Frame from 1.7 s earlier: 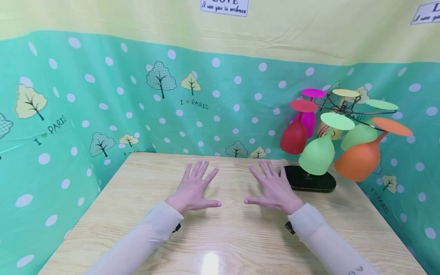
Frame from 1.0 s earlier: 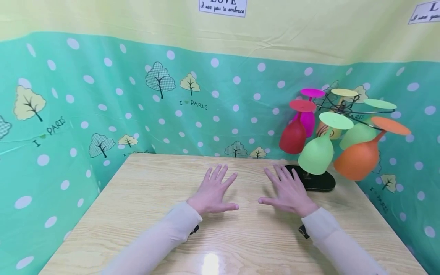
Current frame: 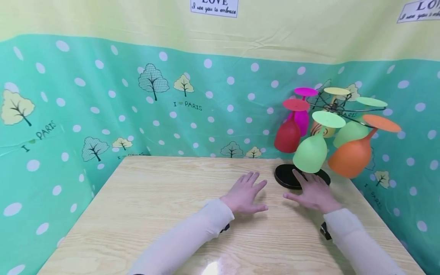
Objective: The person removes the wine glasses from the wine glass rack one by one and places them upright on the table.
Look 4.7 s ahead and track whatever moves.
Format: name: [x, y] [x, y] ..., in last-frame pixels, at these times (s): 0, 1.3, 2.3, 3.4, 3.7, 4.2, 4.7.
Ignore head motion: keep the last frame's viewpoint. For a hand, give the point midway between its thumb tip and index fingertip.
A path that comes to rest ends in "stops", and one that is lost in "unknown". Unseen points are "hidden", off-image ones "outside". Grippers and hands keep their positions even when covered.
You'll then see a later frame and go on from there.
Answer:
left hand: [265, 195] [283, 193] [290, 195] [288, 194] [286, 194] [284, 194] [281, 194]
right hand: [289, 183] [311, 179] [317, 179] [315, 179] unknown

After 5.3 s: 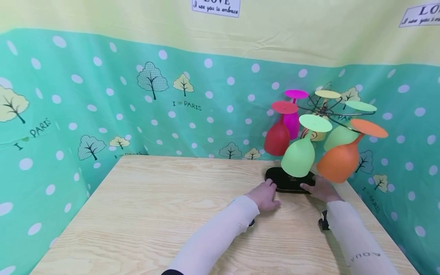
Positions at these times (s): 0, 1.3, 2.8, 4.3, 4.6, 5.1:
metal wine glass rack with black oval base: [305, 147] [297, 146] [287, 147] [278, 147] [276, 147] [273, 147]
orange plastic wine glass: [344, 155] [332, 156] [316, 157] [305, 156] [303, 156] [299, 156]
left hand: [277, 196] [269, 196] [259, 196] [250, 195] [248, 195] [245, 195]
right hand: [306, 183] [299, 182] [288, 178] [281, 178] [279, 178] [276, 178]

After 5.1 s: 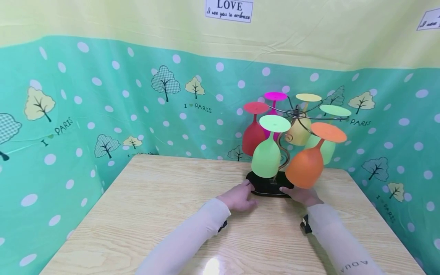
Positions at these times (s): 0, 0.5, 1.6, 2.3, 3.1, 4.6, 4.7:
metal wine glass rack with black oval base: [283, 150] [279, 151] [272, 151] [268, 150] [262, 150] [250, 149] [249, 149]
orange plastic wine glass: [309, 160] [305, 159] [296, 159] [290, 159] [283, 158] [268, 157] [267, 157]
left hand: [253, 198] [250, 198] [244, 197] [240, 197] [234, 196] [224, 195] [224, 195]
right hand: [285, 182] [282, 181] [275, 182] [271, 183] [265, 182] [254, 183] [253, 183]

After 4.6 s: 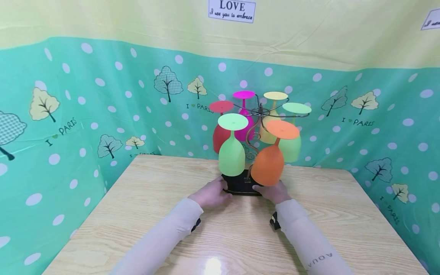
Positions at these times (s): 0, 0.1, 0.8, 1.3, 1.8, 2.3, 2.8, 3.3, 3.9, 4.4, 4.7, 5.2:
metal wine glass rack with black oval base: [252, 150] [251, 150] [247, 150] [244, 150] stops
orange plastic wine glass: [270, 157] [269, 157] [264, 157] [260, 157] [256, 157] stops
left hand: [226, 195] [226, 195] [222, 194] [219, 194] [217, 194] [217, 193] [218, 187] [216, 181] stops
right hand: [256, 183] [255, 183] [251, 184] [247, 174] [245, 173] [245, 184] [251, 184] [265, 185] [270, 181] [273, 171] [276, 155] [277, 135]

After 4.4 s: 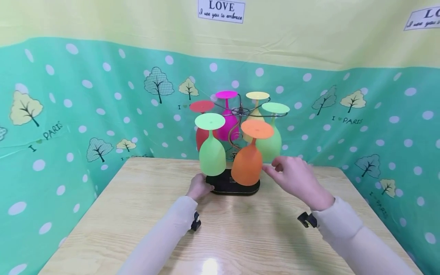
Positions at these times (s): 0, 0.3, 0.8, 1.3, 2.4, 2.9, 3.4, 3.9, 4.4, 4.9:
orange plastic wine glass: [248, 158] [248, 158] [248, 158] [247, 157] [245, 155] [248, 151] [255, 150] [265, 154] [267, 162] [269, 173]
right hand: [266, 171] [267, 155] [268, 135] [259, 139] [249, 119] [255, 115] [263, 116] [276, 119] [284, 129] [290, 139]

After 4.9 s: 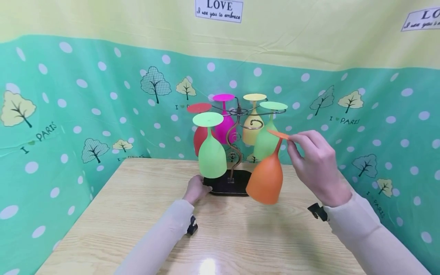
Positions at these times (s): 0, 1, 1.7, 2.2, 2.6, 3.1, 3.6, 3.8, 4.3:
orange plastic wine glass: [267, 173] [263, 196] [250, 203] [240, 206] [233, 205] [226, 206] [216, 207] [209, 205] [188, 194]
left hand: [206, 188] [204, 192] [216, 213] [221, 219] [217, 213] [212, 214] [201, 214] [193, 211] [173, 201]
right hand: [289, 140] [290, 169] [279, 181] [270, 185] [265, 190] [259, 198] [252, 196] [255, 192] [258, 186]

